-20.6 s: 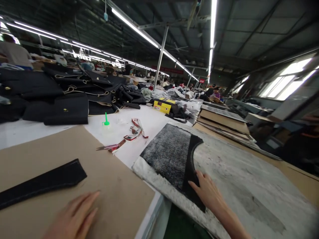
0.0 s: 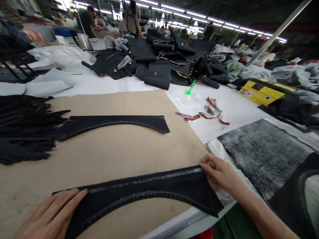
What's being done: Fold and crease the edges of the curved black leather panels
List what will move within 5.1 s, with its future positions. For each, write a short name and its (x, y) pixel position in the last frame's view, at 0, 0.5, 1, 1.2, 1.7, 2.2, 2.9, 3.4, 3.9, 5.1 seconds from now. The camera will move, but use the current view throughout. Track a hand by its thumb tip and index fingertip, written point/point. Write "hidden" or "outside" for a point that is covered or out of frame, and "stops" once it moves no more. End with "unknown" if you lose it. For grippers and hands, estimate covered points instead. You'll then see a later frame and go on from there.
curved black leather panel with glued edge: (145, 186) (126, 194) (120, 192) (120, 192) (120, 191) (115, 196) (130, 192) (127, 193) (112, 198) (119, 194)
right hand: (200, 162)/(202, 166) (140, 183)/(136, 185) (127, 181)/(126, 184) (128, 180)/(126, 184) (125, 180)/(123, 185) (125, 181)/(121, 188) (163, 183)/(142, 180) (171, 186)/(148, 181) unknown

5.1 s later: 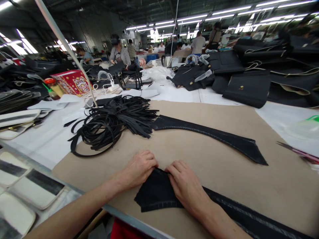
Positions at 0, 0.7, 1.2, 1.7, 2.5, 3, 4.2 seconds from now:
curved black leather panel with glued edge: (209, 200) (213, 202) (227, 210) (222, 209) (215, 207) (215, 206) (235, 215)
left hand: (155, 165)/(156, 170) (147, 171)/(154, 171) (151, 177)/(164, 176) (152, 178)/(165, 175) (168, 188)/(187, 184) (177, 190)/(196, 188) (206, 205)/(222, 202)
right hand: (172, 174)/(166, 176) (174, 182)/(166, 180) (177, 183)/(169, 178) (191, 190)/(183, 185) (210, 196)/(207, 198) (218, 207)/(211, 200) (254, 224)/(243, 214)

